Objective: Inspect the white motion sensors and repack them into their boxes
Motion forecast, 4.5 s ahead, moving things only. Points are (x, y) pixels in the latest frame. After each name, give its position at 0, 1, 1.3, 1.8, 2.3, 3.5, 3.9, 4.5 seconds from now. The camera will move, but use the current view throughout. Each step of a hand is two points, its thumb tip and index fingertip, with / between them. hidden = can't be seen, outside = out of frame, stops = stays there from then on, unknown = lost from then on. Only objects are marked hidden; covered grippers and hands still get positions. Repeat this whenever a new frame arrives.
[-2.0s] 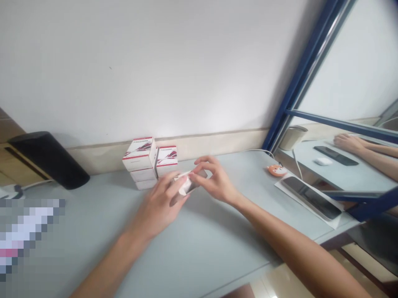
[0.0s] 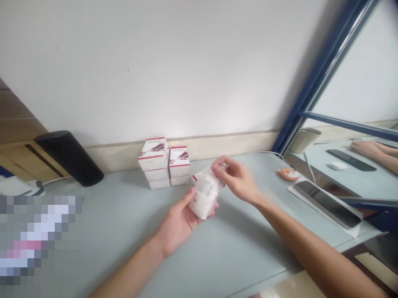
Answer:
white motion sensor: (205, 195) (194, 201) (193, 202) (205, 219) (200, 214) (200, 215) (200, 213) (195, 206)
clear plastic bag: (208, 185) (205, 166) stops
left hand: (195, 188)/(208, 189) (186, 195)/(202, 187) (185, 195)/(203, 188) (197, 206)/(215, 210) (194, 204)/(210, 203) (193, 203)/(210, 201) (194, 205)/(210, 201) (189, 199)/(205, 193)
right hand: (213, 168)/(214, 171) (208, 170)/(205, 176) (203, 175)/(213, 188) (246, 141)/(246, 147) (242, 147)/(242, 147) (244, 151)/(248, 146) (243, 153)/(246, 149) (221, 168)/(223, 167)

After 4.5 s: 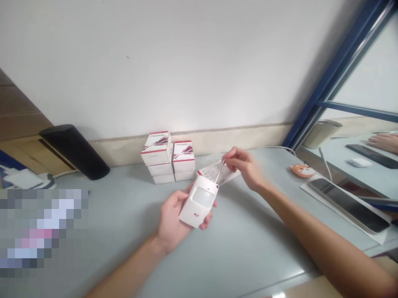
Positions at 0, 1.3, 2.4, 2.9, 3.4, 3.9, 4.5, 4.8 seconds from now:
white motion sensor: (199, 202) (194, 195) (190, 188) (188, 189) (190, 189) (194, 182) stops
clear plastic bag: (210, 161) (207, 165) (204, 151) (203, 156) (200, 155) (194, 164) (192, 168) (193, 177)
left hand: (193, 195)/(209, 189) (184, 190)/(202, 177) (181, 182)/(183, 164) (180, 178)/(184, 167) (178, 177)/(185, 178) (187, 186)/(189, 170) (190, 189)/(191, 170) (197, 198)/(196, 186)
right hand: (227, 162)/(229, 162) (212, 168)/(209, 167) (204, 176)/(200, 176) (201, 172)/(208, 170) (196, 178)/(194, 177) (193, 189)/(200, 178) (198, 192)/(206, 184) (202, 189)/(207, 180)

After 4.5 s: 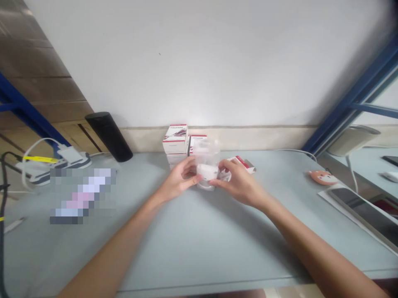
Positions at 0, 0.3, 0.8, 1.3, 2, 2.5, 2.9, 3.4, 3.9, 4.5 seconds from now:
white motion sensor: (207, 174) (207, 174) (208, 176) (207, 177) (206, 178) (200, 163) (201, 162) (208, 164) (209, 171) (207, 157)
clear plastic bag: (208, 158) (207, 166) (208, 174) (207, 176) (206, 179) (203, 165) (202, 162) (210, 164) (210, 171) (207, 157)
left hand: (205, 176)/(206, 160) (209, 186)/(208, 176) (208, 193)/(209, 178) (209, 189)/(208, 172) (210, 177)/(208, 166) (189, 154)/(195, 150) (194, 158)/(197, 149) (209, 177)/(199, 153) (207, 173)/(206, 166) (197, 164)/(208, 169)
right hand: (210, 181)/(218, 175) (215, 178)/(220, 171) (211, 184)/(215, 179) (211, 179)/(216, 180) (211, 183)/(211, 174) (222, 168)/(217, 163) (217, 164)/(216, 157) (225, 161)/(231, 165) (226, 160)/(231, 169) (223, 159)/(229, 171)

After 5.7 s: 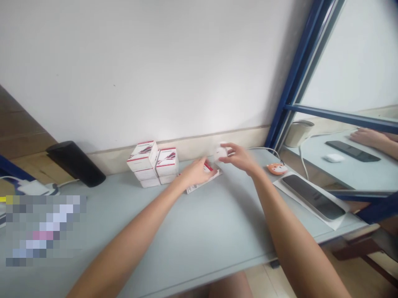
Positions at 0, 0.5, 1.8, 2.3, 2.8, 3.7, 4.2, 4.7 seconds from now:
red and white sensor box: (204, 176) (197, 171) (175, 185) (173, 186) (175, 181) (186, 188) (184, 188) (184, 185)
white motion sensor: (219, 153) (204, 153) (173, 163) (171, 165) (172, 176) hidden hidden hidden
clear plastic bag: (218, 151) (204, 148) (173, 157) (171, 159) (172, 174) hidden hidden hidden
left hand: (219, 171)/(211, 167) (208, 174)/(197, 156) (187, 182)/(166, 166) (184, 181)/(163, 166) (181, 180)/(172, 177) (186, 185)/(184, 177) (175, 179)/(176, 171) (176, 177)/(174, 174)
right hand: (220, 159)/(221, 146) (202, 164)/(206, 148) (182, 174)/(181, 166) (178, 180)/(180, 168) (183, 177)/(180, 175) (189, 165)/(192, 161) (188, 174)/(192, 174) (185, 174)/(183, 167)

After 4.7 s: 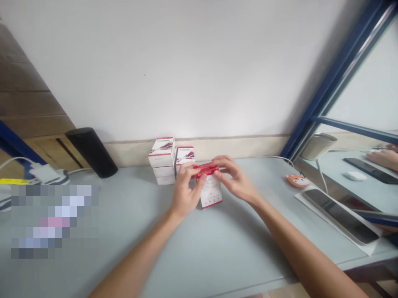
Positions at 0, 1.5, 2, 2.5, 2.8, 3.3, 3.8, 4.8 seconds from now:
stack of red and white boxes: (170, 161) (210, 162) (252, 153) (252, 152) (251, 152) (252, 156) stops
red and white sensor box: hidden hidden hidden hidden hidden (196, 171) (190, 179) (192, 178)
right hand: (214, 175)/(210, 167) (236, 151)/(227, 146) (280, 144)/(265, 145) (277, 145)/(264, 144) (277, 145)/(268, 144) (216, 167)/(209, 163) (196, 178)/(193, 168) (211, 183)/(204, 189)

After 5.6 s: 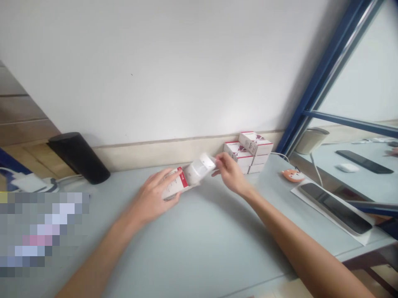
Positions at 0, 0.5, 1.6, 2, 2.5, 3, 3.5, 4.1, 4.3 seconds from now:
red and white sensor box: (175, 184) (160, 186) stops
white motion sensor: (200, 169) (202, 174) (200, 194) (190, 201) (189, 198) (189, 199) (194, 212) (173, 209) (174, 208)
clear plastic bag: (201, 169) (202, 173) (204, 175) (212, 162) (198, 170) stops
left hand: (176, 191)/(182, 172) (188, 188)/(186, 179) (196, 196)/(206, 194) (196, 199)/(199, 190) (181, 193)/(198, 192) (183, 194)/(198, 193) (190, 203)/(202, 217) (171, 197)/(184, 210) (171, 198)/(185, 211)
right hand: (215, 161)/(215, 165) (215, 158)/(217, 164) (212, 159)/(215, 158) (226, 152)/(231, 152) (203, 170)/(200, 177) (204, 172)/(201, 181) (250, 137)/(243, 142) (247, 135)/(243, 139) (250, 135)/(248, 138)

